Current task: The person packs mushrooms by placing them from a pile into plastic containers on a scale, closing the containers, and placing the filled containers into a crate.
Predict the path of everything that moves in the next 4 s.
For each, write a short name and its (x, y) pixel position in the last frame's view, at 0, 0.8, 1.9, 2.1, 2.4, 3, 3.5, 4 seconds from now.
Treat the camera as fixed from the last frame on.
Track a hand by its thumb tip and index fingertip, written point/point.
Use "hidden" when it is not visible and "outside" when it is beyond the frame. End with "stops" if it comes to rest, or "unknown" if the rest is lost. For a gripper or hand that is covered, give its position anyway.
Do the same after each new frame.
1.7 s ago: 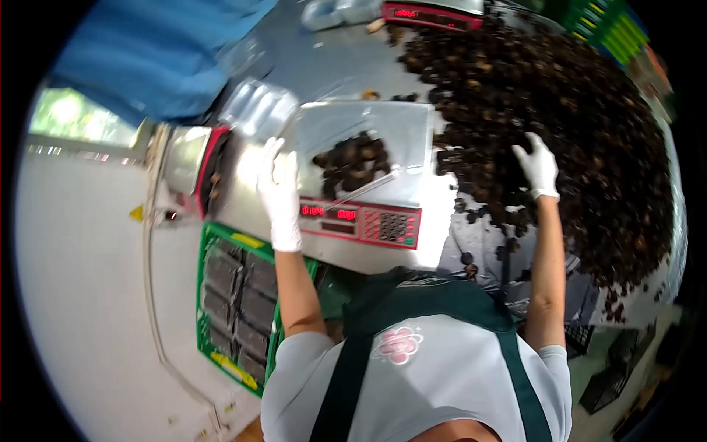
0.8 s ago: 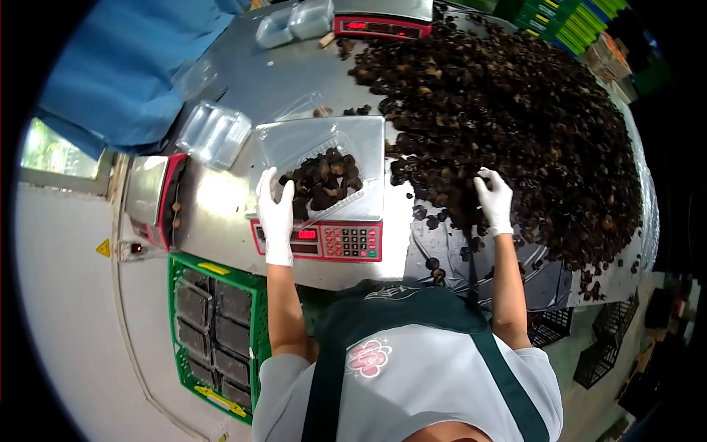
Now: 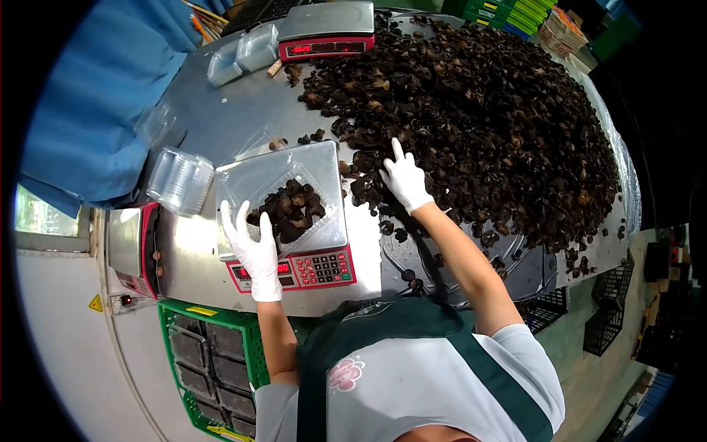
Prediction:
left hand: (263, 216)/(247, 204) (259, 217)/(246, 206) (211, 234)/(220, 211) (195, 233)/(207, 216) (173, 226)/(189, 214) (265, 214)/(252, 201) (258, 219)/(252, 209) (403, 255)/(401, 235)
right hand: (383, 174)/(391, 168) (433, 195)/(436, 184) (314, 192)/(310, 155) (347, 176)/(346, 151) (409, 182)/(415, 159) (437, 198)/(443, 186) (425, 212)/(429, 196) (509, 247)/(508, 241)

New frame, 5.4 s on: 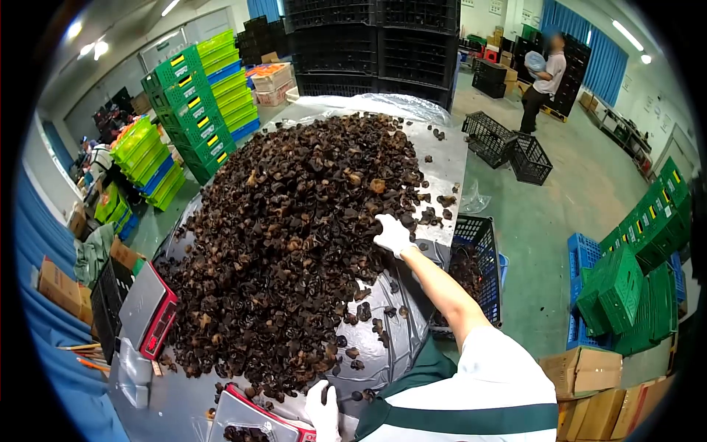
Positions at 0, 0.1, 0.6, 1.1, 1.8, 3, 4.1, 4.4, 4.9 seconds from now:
clear plastic clamshell container of mushrooms: (245, 433) (245, 433) (245, 433) (245, 433) (245, 433) (245, 433) outside outside outside
dark mushroom piece: hidden hidden (334, 302) (291, 378) (278, 384) outside hidden hidden hidden
left hand: (331, 390)/(325, 383) (332, 390)/(325, 384) (318, 382)/(312, 371) (284, 418)/(287, 411) outside outside outside outside outside
right hand: (376, 235)/(377, 219) (374, 238)/(373, 227) (328, 310)/(322, 306) (284, 383)/(281, 382) (275, 397)/(266, 392) (225, 439)/(209, 431) (226, 412)/(217, 403) (246, 424)/(236, 413) (264, 427)/(266, 426)

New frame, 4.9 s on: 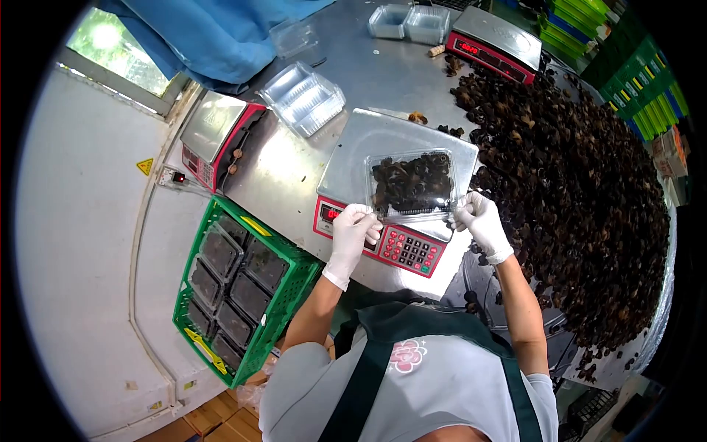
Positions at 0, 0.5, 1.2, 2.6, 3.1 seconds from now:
clear plastic clamshell container of mushrooms: (412, 185) (412, 181) (416, 193) (390, 249) (331, 212)
left hand: (371, 213)/(371, 213) (279, 182)/(281, 177) (379, 211)/(369, 189) (337, 233)/(327, 226) (306, 239)/(326, 216)
right hand: (456, 206)/(456, 208) (488, 200)/(485, 193) (455, 219)/(466, 210) (442, 235)/(446, 241) (348, 277)/(356, 269)

